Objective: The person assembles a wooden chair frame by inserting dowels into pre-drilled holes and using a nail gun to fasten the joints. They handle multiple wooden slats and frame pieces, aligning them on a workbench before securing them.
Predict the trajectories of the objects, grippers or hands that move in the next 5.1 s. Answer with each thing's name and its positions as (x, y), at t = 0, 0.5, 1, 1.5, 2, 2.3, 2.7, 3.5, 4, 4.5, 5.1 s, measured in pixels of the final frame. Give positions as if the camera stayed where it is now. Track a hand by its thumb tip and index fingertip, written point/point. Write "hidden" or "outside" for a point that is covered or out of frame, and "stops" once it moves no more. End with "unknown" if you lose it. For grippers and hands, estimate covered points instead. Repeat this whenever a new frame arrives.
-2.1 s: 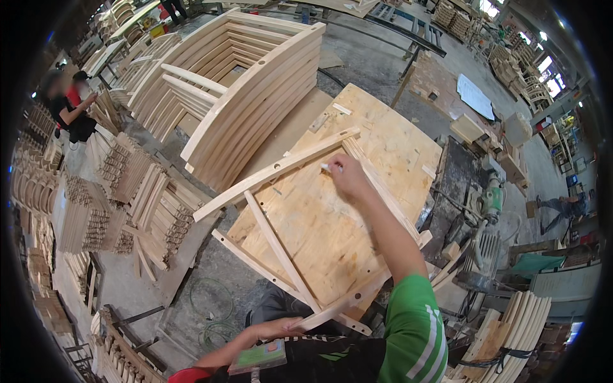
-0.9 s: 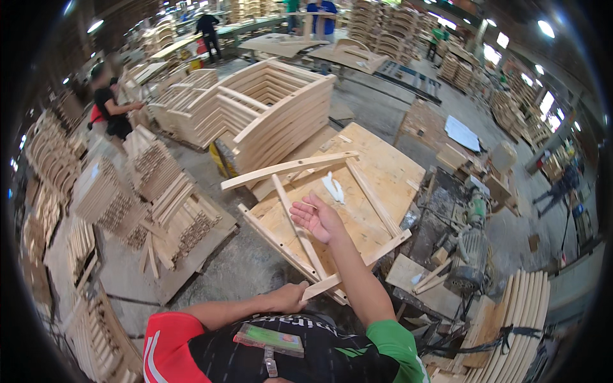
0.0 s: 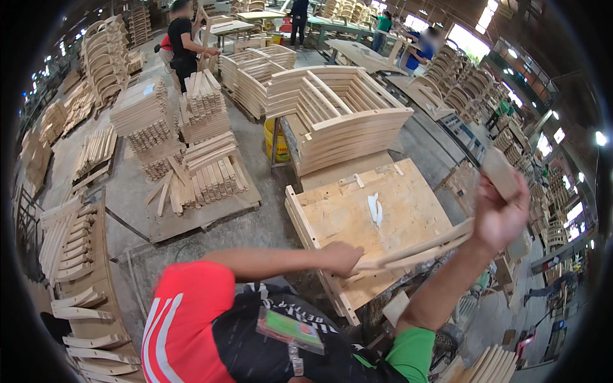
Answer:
wooden chair frame: (441, 239) (418, 249) (377, 231) (373, 231) (373, 233) (368, 234) (371, 233) (374, 234) (373, 232) (370, 231) (413, 213)
left hand: (354, 272)/(355, 256) (350, 228)/(348, 216) (324, 210)/(319, 202) (330, 205)/(322, 200) (328, 208)/(320, 200) (335, 204)/(323, 200) (336, 204)/(327, 201) (339, 205)/(330, 203) (338, 205)/(332, 202) (336, 202)/(330, 197) (344, 212)/(339, 204)
right hand: (521, 176)/(517, 174) (426, 316)/(434, 314) (380, 292)/(383, 294) (380, 289)/(384, 296) (380, 291)/(385, 300) (382, 292)/(383, 303) (382, 294)/(383, 304) (381, 300)/(381, 308) (382, 295)/(383, 303) (382, 294)/(379, 302) (463, 251)/(458, 257)

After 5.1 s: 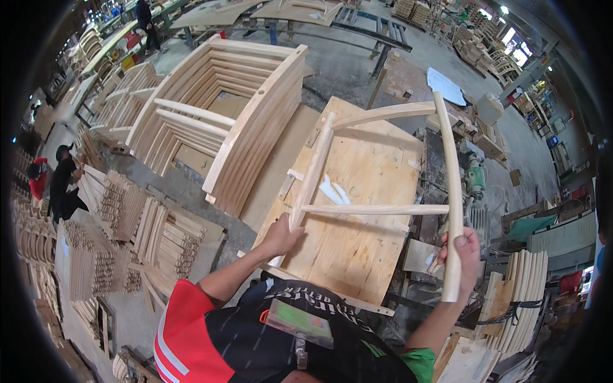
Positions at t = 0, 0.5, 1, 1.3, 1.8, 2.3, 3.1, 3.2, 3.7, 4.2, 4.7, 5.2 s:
wooden chair frame: (378, 196) (415, 182) (348, 154) (324, 165) (326, 173) (306, 145) (233, 104) (231, 100) (226, 99) (228, 100) (227, 111) (215, 109)
left hand: (302, 230)/(289, 221) (363, 252)/(356, 255) (353, 259)/(349, 266) (225, 169)/(265, 176) (220, 151)/(229, 136) (183, 165)/(184, 148) (142, 128)/(140, 123) (143, 126)/(140, 123) (144, 120)/(141, 121) (143, 122)/(142, 122) (135, 134)/(136, 129) (134, 132)/(134, 128)
right hand: (464, 234)/(458, 232) (399, 229)/(401, 221) (351, 235)/(348, 236) (349, 241)/(349, 242) (352, 247)/(356, 241) (361, 218)/(371, 209) (260, 144)/(269, 137) (255, 133)/(262, 127) (248, 123)/(260, 124) (251, 127)/(263, 124) (317, 178)/(318, 181) (213, 177)/(248, 151)

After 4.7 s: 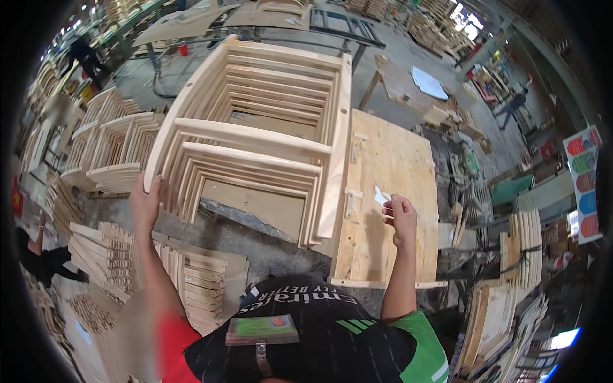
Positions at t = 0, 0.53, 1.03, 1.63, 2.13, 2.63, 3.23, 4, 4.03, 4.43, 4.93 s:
wooden chair frame: (257, 134) (253, 134) (245, 133) (255, 89) stops
left hand: (158, 177)/(153, 170) (155, 175)/(151, 169) (153, 176)/(152, 172) (186, 225)/(179, 221) (336, 309)/(332, 307) (407, 328)/(408, 323) (410, 381)/(409, 378) outside outside outside outside
right hand: (393, 196)/(389, 197) (313, 217)/(343, 183) (305, 215)/(339, 180) (350, 259)/(349, 266) (394, 319)/(392, 318) (401, 370)/(397, 371) outside outside outside outside outside

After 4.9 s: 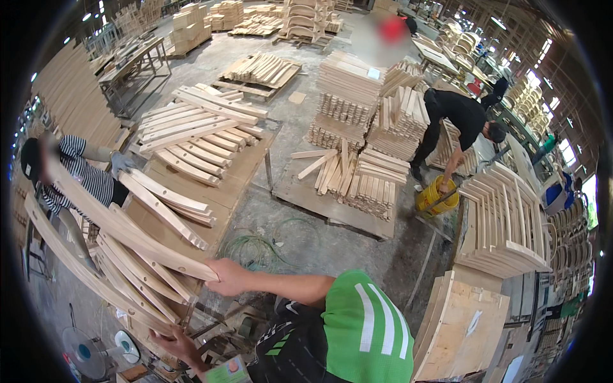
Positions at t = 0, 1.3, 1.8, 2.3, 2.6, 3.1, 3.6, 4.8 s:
curved wooden slat with holes: (86, 275) (97, 336) (117, 367) (134, 378) outside outside outside outside
curved wooden slat with holes: (125, 230) (122, 280) (135, 327) (143, 349) (153, 373) outside outside outside
left hand: (172, 328)/(151, 322) (185, 351)/(172, 349) (187, 358)/(175, 357) (190, 361)/(179, 361) outside outside outside outside
right hand: (211, 284)/(205, 268) (231, 302)/(227, 293) (231, 319)/(223, 310) (232, 327)/(222, 317) (231, 350)/(219, 341) outside outside outside

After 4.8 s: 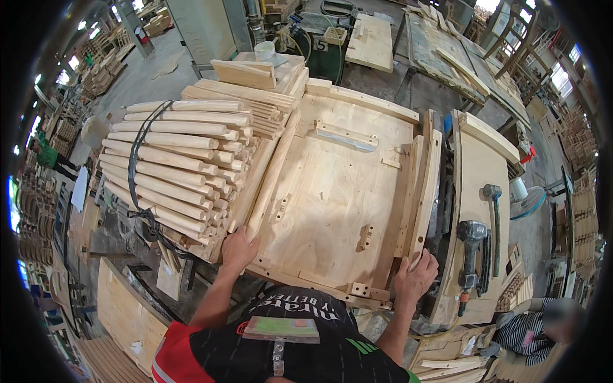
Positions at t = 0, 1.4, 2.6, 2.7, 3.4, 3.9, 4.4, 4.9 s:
curved wooden slat with holes: (271, 180) (287, 205) (297, 221) (299, 221) (298, 260) (232, 331) (164, 364) (181, 381)
curved wooden slat with holes: (427, 199) (423, 218) (423, 218) (423, 218) (423, 218) (423, 218) hidden hidden
left hand: (257, 237)/(245, 234) (254, 252)/(265, 259) (251, 277)/(265, 276) (256, 279)/(265, 277) (281, 327)/(272, 314) outside/(239, 374) outside outside
right hand: (408, 262)/(427, 251) (351, 243)/(355, 233) (338, 240)/(337, 236) (340, 241)/(339, 238) (339, 254)/(337, 247) (281, 288)/(282, 283) (187, 338)/(185, 333) (144, 348)/(137, 346)

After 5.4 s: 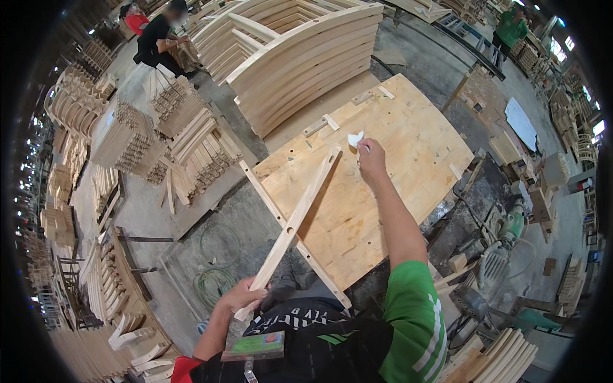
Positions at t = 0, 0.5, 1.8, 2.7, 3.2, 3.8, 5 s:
white cloth rag: (356, 141) (339, 141) (396, 205) (449, 249) (441, 253) (429, 255) (435, 253)
curved wooden slat with holes: (292, 225) (292, 224) (290, 220) (316, 236) (321, 240) stops
right hand: (359, 145)/(358, 144) (342, 142)/(339, 139) (402, 201)/(397, 197) (457, 245)/(455, 243) (450, 251)/(449, 248) (439, 255)/(440, 251) (448, 247)/(451, 245)

